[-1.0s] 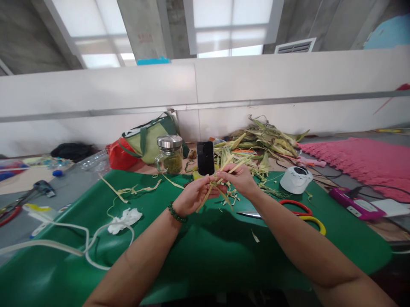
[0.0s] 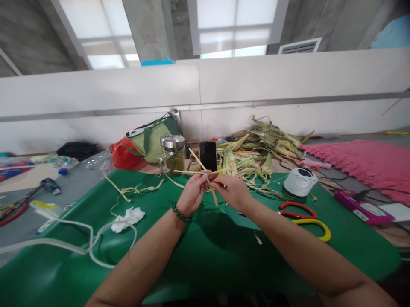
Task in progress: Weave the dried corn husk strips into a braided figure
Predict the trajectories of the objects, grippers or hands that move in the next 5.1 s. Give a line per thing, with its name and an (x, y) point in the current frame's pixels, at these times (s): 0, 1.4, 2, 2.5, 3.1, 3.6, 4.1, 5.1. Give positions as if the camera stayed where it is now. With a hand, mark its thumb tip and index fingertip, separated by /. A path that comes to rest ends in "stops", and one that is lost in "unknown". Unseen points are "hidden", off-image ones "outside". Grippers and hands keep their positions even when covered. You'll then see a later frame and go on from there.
braided corn husk strips: (207, 175) (211, 178) (207, 179) (213, 184) (215, 183) (216, 185) (217, 192) (216, 186)
left hand: (211, 173)/(212, 173) (217, 176)/(215, 181) (212, 175)/(212, 178) (214, 182)/(218, 181) (221, 184)/(217, 189) (220, 193)/(223, 195) (222, 190)/(222, 197) (221, 186)/(224, 190)
right hand: (211, 185)/(212, 185) (214, 174)/(217, 184) (223, 168)/(229, 176) (220, 173)/(223, 180) (218, 176)/(220, 182) (214, 184)/(215, 188) (218, 176)/(219, 184) (217, 176)/(220, 185)

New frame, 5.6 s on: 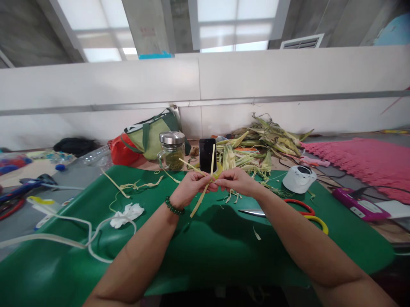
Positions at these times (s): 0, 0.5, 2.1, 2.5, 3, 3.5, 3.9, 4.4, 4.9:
braided corn husk strips: (210, 179) (212, 180) (214, 174) (216, 171) (214, 172) (212, 173) (212, 176) (215, 183) (219, 192)
left hand: (217, 177)/(216, 183) (218, 179)/(216, 181) (207, 170)/(218, 170) (211, 175)/(219, 165) (215, 176)/(218, 166) (215, 172)/(216, 171) (215, 172)/(216, 177) (227, 193)/(226, 196) (226, 197)/(230, 202)
right hand: (214, 183)/(218, 190) (221, 175)/(224, 181) (216, 175)/(219, 174) (213, 175)/(213, 173) (212, 177)/(213, 178) (214, 177)/(214, 183) (218, 179)/(221, 187) (214, 181)/(215, 184) (216, 183)/(217, 185)

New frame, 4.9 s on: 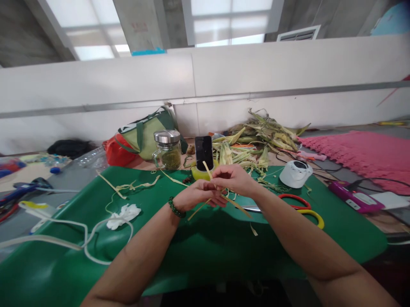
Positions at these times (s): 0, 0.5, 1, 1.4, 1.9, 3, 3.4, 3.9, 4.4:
braided corn husk strips: (215, 190) (209, 180) (210, 177) (211, 181) (210, 183) (210, 181) (211, 177) (213, 176) (213, 180)
left hand: (222, 195)/(226, 200) (218, 180)/(218, 184) (216, 180)/(219, 181) (219, 179)/(218, 185) (216, 177)/(215, 190) (215, 181)/(216, 184) (214, 181)/(216, 176) (219, 178)/(218, 178) (218, 179)/(220, 181)
right hand: (211, 182)/(213, 183) (217, 180)/(217, 182) (215, 174)/(213, 176) (216, 174)/(219, 176) (217, 178)/(221, 182) (224, 162)/(229, 167) (222, 160)/(224, 169) (217, 165)/(222, 172) (216, 166)/(220, 171)

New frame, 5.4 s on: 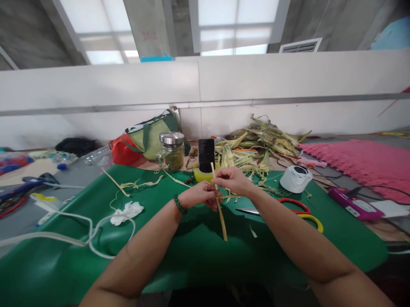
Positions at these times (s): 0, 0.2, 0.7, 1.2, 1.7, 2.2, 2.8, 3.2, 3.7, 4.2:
braided corn husk strips: (217, 194) (217, 194) (220, 195) (213, 182) (222, 187) (208, 170) (210, 173) (210, 175) (210, 173) (209, 171)
left hand: (226, 194)/(221, 203) (226, 195)/(221, 202) (228, 195)/(225, 203) (218, 178)/(217, 183) (230, 191)/(228, 192) (211, 169)/(213, 169) (216, 177)/(216, 171) (218, 179)/(219, 175) (217, 175)/(218, 173) (216, 173)/(218, 172)
right hand: (212, 181)/(216, 185) (213, 180)/(217, 184) (214, 175)/(218, 179) (221, 166)/(218, 171) (216, 175)/(217, 178) (219, 175)/(215, 177) (220, 177)/(218, 180) (216, 178)/(217, 181) (216, 177)/(217, 180) (208, 184)/(205, 186)

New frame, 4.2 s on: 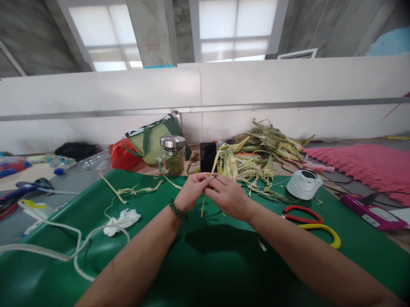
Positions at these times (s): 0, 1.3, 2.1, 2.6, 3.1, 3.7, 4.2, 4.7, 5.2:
braided corn husk strips: (211, 176) (219, 182) (218, 182) (217, 177) (217, 179) (215, 177) (214, 179) stops
left hand: (219, 178)/(221, 177) (222, 181)/(224, 184) (219, 180)/(219, 185) (218, 176)/(215, 176) (219, 176)/(217, 177) (216, 174)/(217, 172) (216, 174)/(214, 174) (216, 174)/(215, 171) (214, 173)/(214, 170)
right hand: (211, 190)/(207, 192) (216, 175)/(217, 177) (220, 181)/(222, 185) (220, 175)/(219, 177) (225, 171)/(223, 175) (220, 170)/(219, 177) (218, 184)/(219, 188) (214, 187)/(213, 188) (214, 183)/(217, 187)

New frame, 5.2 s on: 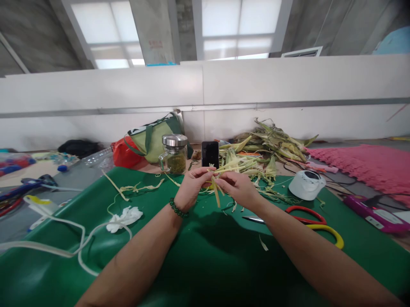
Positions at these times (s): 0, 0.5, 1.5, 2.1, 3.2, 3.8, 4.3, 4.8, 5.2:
left hand: (216, 172)/(216, 169) (219, 174)/(218, 173) (222, 181)/(220, 178) (222, 182)/(223, 180) (223, 182)/(217, 178) stops
right hand: (216, 182)/(218, 186) (216, 182)/(217, 185) (228, 178)/(226, 181) (224, 179)/(224, 182) (222, 179)/(224, 184) stops

